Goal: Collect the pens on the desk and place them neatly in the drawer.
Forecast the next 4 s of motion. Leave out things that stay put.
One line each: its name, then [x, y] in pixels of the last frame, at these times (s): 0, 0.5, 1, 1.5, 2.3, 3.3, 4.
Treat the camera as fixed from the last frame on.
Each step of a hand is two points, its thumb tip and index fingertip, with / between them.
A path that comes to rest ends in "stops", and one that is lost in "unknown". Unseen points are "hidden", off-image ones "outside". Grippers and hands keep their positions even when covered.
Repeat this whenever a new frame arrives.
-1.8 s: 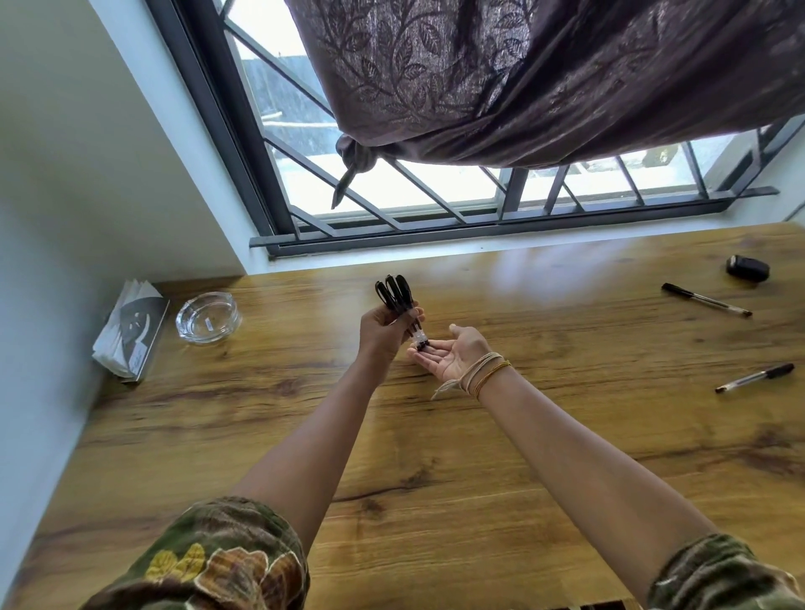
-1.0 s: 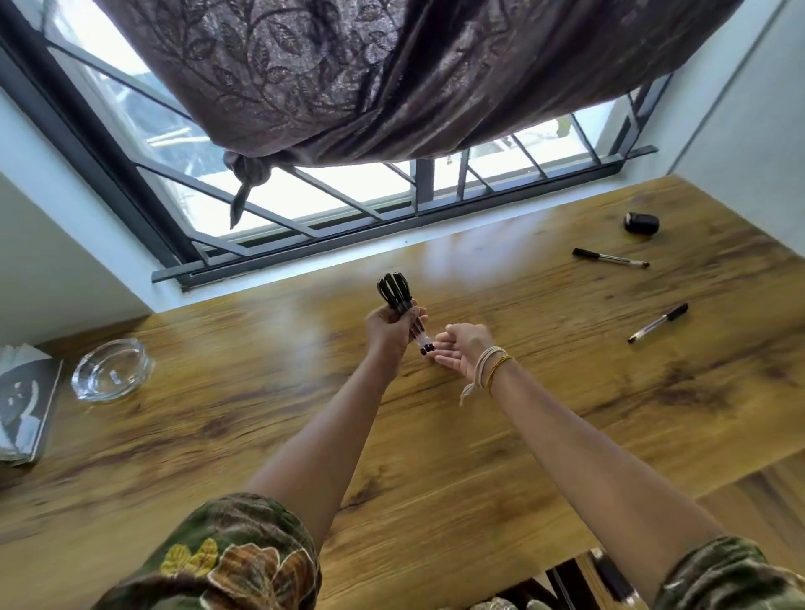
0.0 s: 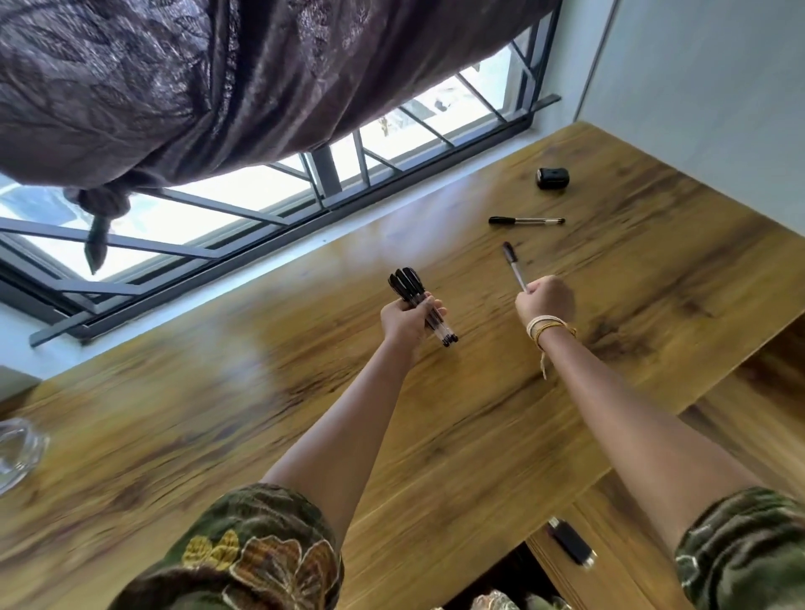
bunch of black pens: [424, 306] [399, 297] [391, 290] [393, 296] [396, 334] [485, 563] outside
black-capped pen: [516, 270] [400, 281] hidden hidden hidden hidden hidden
black-capped pen: [526, 221] [526, 221] [526, 221] [527, 219] [405, 325] hidden hidden
left hand: [431, 304]/[432, 302] [407, 295]/[408, 295] [404, 289]/[400, 290] [405, 293]/[400, 293] [407, 332]/[403, 329] [502, 556]/[491, 548] outside
right hand: [524, 298]/[522, 294] [424, 311]/[423, 307] [418, 300]/[420, 303] [508, 233]/[512, 217] [411, 321]/[409, 318] [513, 575]/[509, 557] outside

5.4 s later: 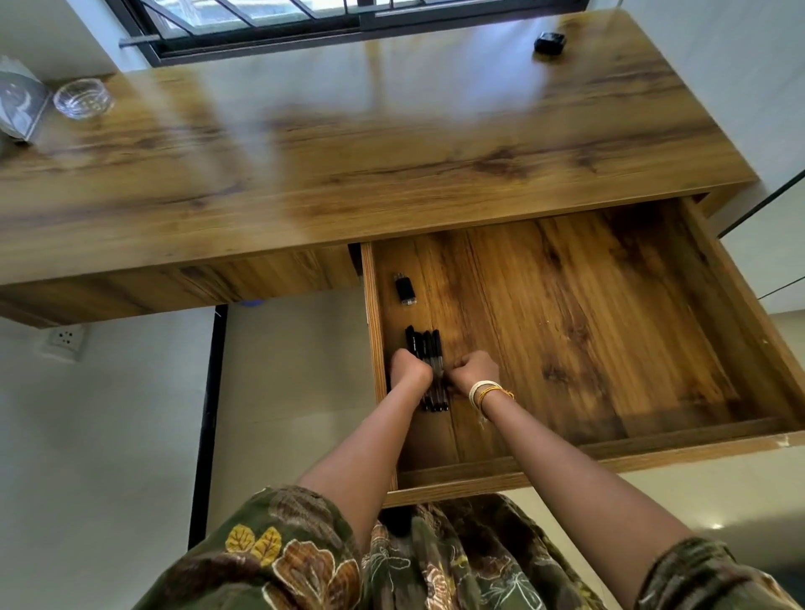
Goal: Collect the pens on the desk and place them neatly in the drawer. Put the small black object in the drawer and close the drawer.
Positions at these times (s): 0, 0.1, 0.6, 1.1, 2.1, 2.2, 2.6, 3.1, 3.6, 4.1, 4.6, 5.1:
left hand: [418, 369]/[414, 365] [415, 369]/[413, 364] [416, 372]/[412, 364] [412, 365]/[410, 358] [418, 373]/[413, 362] [419, 375]/[413, 362] [416, 373]/[417, 357] [376, 308]/[368, 279] [269, 243]/[254, 213] [255, 188]/[246, 163] [344, 96]/[338, 74] [407, 109]/[407, 71]
right hand: [444, 374]/[446, 379] [445, 375]/[446, 379] [441, 375]/[445, 377] [445, 374]/[450, 375] [442, 337]/[410, 317] [440, 338]/[410, 319] [458, 334]/[445, 320] [444, 294]/[429, 288] [321, 226]/[311, 229] [311, 183]/[306, 185] [392, 108]/[391, 102] [463, 64]/[472, 55]

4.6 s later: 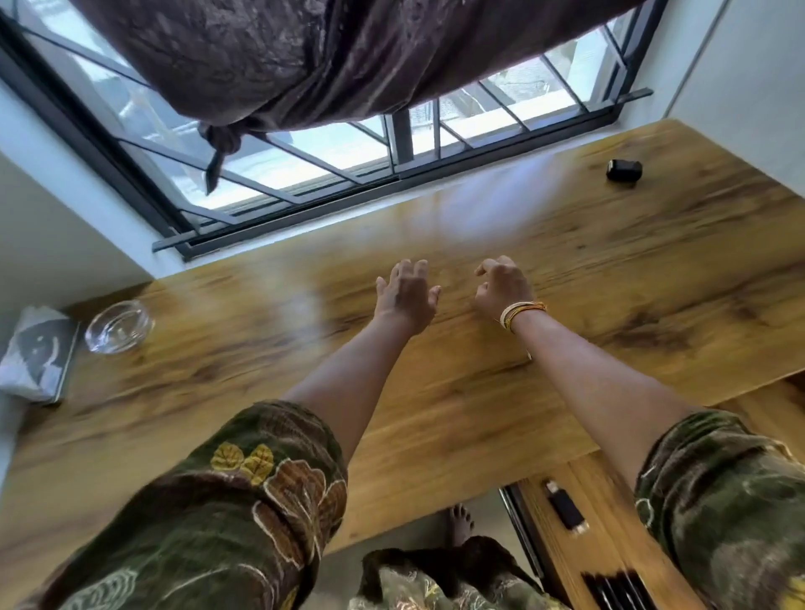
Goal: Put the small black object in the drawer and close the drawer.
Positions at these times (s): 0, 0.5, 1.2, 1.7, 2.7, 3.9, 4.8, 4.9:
small black case: [624, 170] [624, 170] [624, 168] [576, 194] [531, 428] outside outside outside
left hand: [440, 285]/[423, 258] [500, 274]/[482, 228] [495, 274]/[484, 207] [496, 274]/[484, 208] [471, 459]/[465, 413] outside outside outside
right hand: [493, 284]/[483, 273] [547, 213]/[551, 201] [577, 181]/[588, 173] [564, 197]/[581, 189] [502, 406]/[514, 407] outside outside outside

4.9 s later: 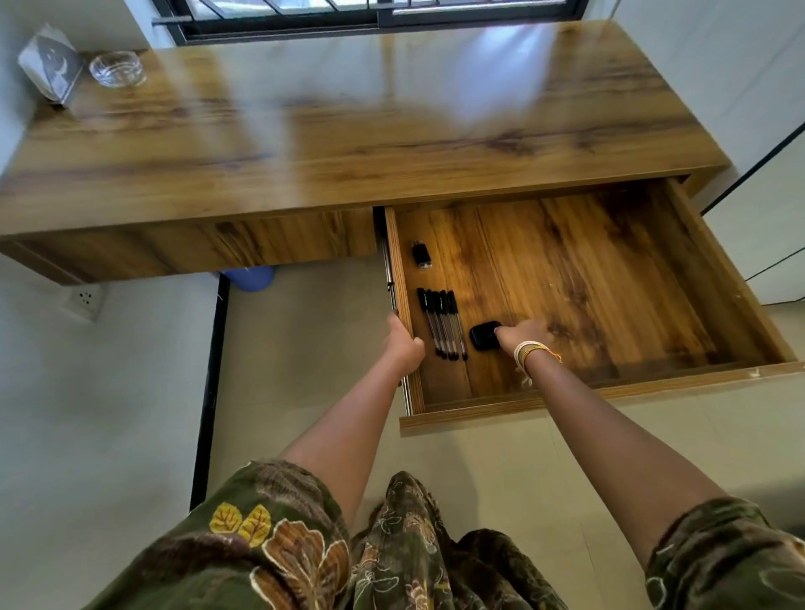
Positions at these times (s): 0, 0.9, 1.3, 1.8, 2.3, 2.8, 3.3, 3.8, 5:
wooden drawer: [569, 297] [569, 297] [584, 304] [578, 300] [579, 283] [553, 237] [543, 217] [545, 201] [575, 201]
left hand: [417, 340]/[388, 310] [419, 392]/[413, 397] [480, 424]/[423, 425] [524, 420]/[503, 408] [523, 369]/[499, 373] [493, 270]/[478, 281] [481, 193]/[456, 221] [462, 184]/[462, 200] [411, 116]/[373, 69]
right hand: [495, 330]/[533, 327] [499, 381]/[507, 379] [553, 424]/[543, 420] [599, 388]/[585, 386] [583, 349]/[574, 349] [549, 260]/[541, 266] [545, 173]/[537, 199] [526, 168]/[519, 186] [440, 107]/[454, 42]

